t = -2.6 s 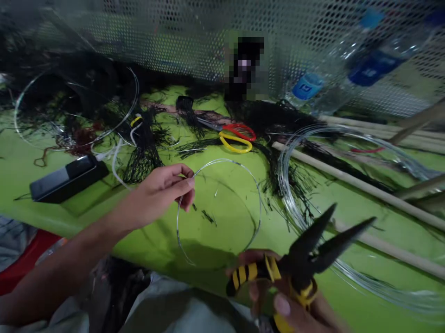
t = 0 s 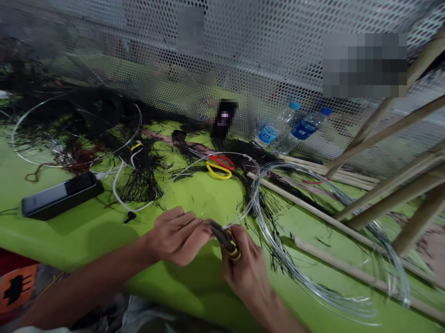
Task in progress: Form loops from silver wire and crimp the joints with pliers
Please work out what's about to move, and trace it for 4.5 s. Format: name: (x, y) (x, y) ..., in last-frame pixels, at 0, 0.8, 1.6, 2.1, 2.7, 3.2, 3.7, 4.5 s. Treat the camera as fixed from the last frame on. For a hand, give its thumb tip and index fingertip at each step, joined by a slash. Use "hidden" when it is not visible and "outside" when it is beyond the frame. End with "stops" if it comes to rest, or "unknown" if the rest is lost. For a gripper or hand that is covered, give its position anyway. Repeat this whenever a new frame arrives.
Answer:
needle-nose pliers with yellow and black handles: (228, 243) (232, 235) (232, 237) (230, 245) (227, 247) (222, 244) (225, 221) (258, 222)
silver wire loop: (211, 191) (213, 182) (210, 194) (208, 191) (211, 189) (207, 187) (196, 170) (207, 191)
left hand: (213, 230)/(207, 233) (199, 207)/(206, 202) (213, 219)/(216, 227) (213, 230)/(206, 235) (205, 245)/(212, 237) (211, 239)/(209, 237) (215, 216)/(213, 211) (196, 226)/(199, 221)
right hand: (227, 243)/(222, 233) (223, 238)/(217, 221) (225, 240)/(222, 220) (231, 244)/(231, 222) (233, 242)/(228, 224) (226, 241)/(220, 233) (220, 226)/(222, 228) (244, 231)/(244, 239)

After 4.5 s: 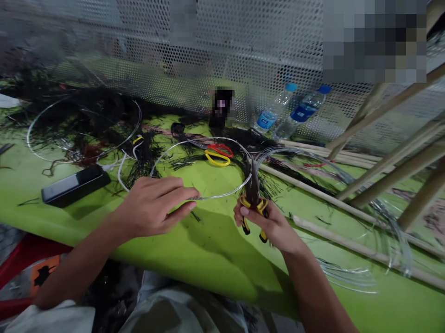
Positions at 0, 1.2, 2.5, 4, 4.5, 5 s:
needle-nose pliers with yellow and black handles: (253, 198) (246, 204) (248, 205) (228, 206) stops
silver wire loop: (201, 168) (214, 158) (214, 159) (218, 173) (216, 174) (207, 160)
left hand: (192, 200)/(195, 196) (211, 185)/(212, 182) (221, 192)/(222, 203) (214, 190)/(216, 205) (214, 191)/(215, 205) (212, 195)/(208, 202)
right hand: (239, 206)/(241, 216) (234, 204)/(241, 187) (266, 214)/(258, 212) (217, 210)/(216, 206) (219, 208)/(220, 208) (216, 215)/(214, 209)

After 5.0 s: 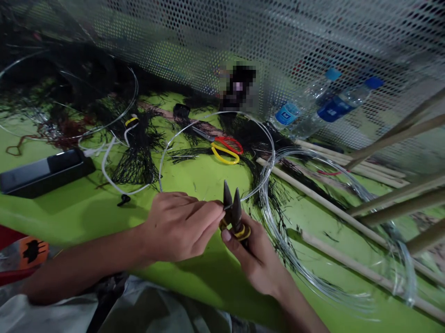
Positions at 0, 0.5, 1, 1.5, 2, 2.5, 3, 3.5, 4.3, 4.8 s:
needle-nose pliers with yellow and black handles: (236, 222) (236, 220) (233, 215) (239, 210) (237, 216) (239, 232) (239, 235) (233, 229) (225, 239) (221, 233)
silver wire loop: (217, 160) (219, 169) (207, 152) (225, 177) (242, 220) (255, 252) (259, 265) (254, 256) (243, 218) (223, 190)
left hand: (221, 211)/(214, 219) (220, 211)/(215, 218) (216, 203)/(214, 203) (213, 207)/(212, 211) (217, 225)/(222, 221) (212, 243)/(228, 237) (223, 257)/(225, 256) (210, 256)/(226, 243) unknown
right hand: (220, 230)/(218, 221) (222, 226)/(220, 219) (222, 221)/(222, 221) (225, 212)/(226, 202) (226, 218)/(232, 197) (230, 221)/(240, 202) (230, 214)/(245, 200) (227, 211)/(234, 202) (224, 225)/(226, 208) (214, 231)/(216, 218)

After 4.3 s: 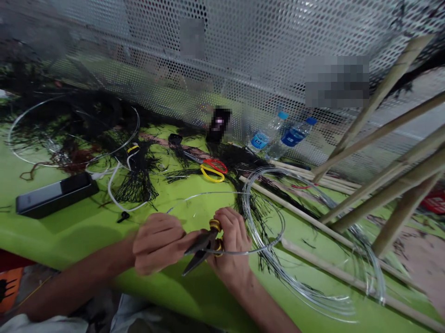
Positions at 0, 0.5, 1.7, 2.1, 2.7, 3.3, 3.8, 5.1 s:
needle-nose pliers with yellow and black handles: (211, 241) (208, 238) (215, 232) (216, 230) (212, 223) (219, 226) (219, 226) (216, 225)
silver wire loop: (224, 223) (207, 201) (206, 198) (209, 201) (191, 174) (207, 200) (213, 189) (207, 192)
right hand: (210, 232)/(210, 215) (202, 237)/(203, 225) (201, 233)/(201, 219) (203, 230)/(205, 216) (201, 228)/(202, 225) (207, 229)/(207, 222) stops

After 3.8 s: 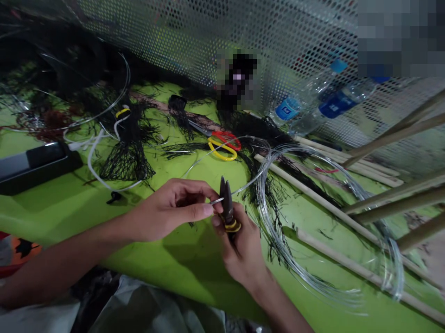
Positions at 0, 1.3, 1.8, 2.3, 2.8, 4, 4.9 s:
needle-nose pliers with yellow and black handles: (229, 216) (225, 214) (223, 209) (220, 202) (232, 206) hidden (235, 226)
silver wire loop: (226, 171) (217, 174) (210, 169) (207, 161) (197, 175) (204, 187) (195, 180)
left hand: (221, 207)/(220, 215) (213, 199)/(218, 204) (211, 196)/(213, 201) (209, 197)/(209, 192) (208, 193)/(212, 191) (189, 188)/(199, 188) (198, 217)/(205, 216)
right hand: (216, 217)/(216, 211) (216, 218)/(217, 209) (211, 213)/(213, 219) (205, 206)/(209, 212) (220, 211)/(217, 213) unknown

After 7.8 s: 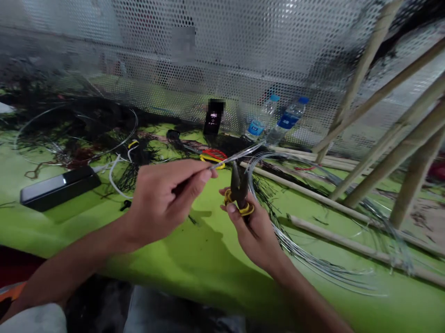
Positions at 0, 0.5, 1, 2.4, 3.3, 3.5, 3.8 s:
needle-nose pliers with yellow and black handles: (238, 197) (234, 204) stops
silver wire loop: (219, 164) (216, 181) (210, 178) (204, 171) (205, 174) (205, 175) (203, 177)
left hand: (209, 172)/(214, 176) (215, 198)/(218, 197) (213, 195)/(217, 193) (212, 193)/(209, 202) (212, 194)/(210, 199) (211, 193)/(208, 200) (209, 192)/(207, 197)
right hand: (226, 203)/(223, 193) (222, 208)/(221, 200) (221, 206)/(224, 208) (225, 214)/(223, 211) (224, 211)/(223, 214) (224, 209)/(226, 214) (224, 208)/(226, 209)

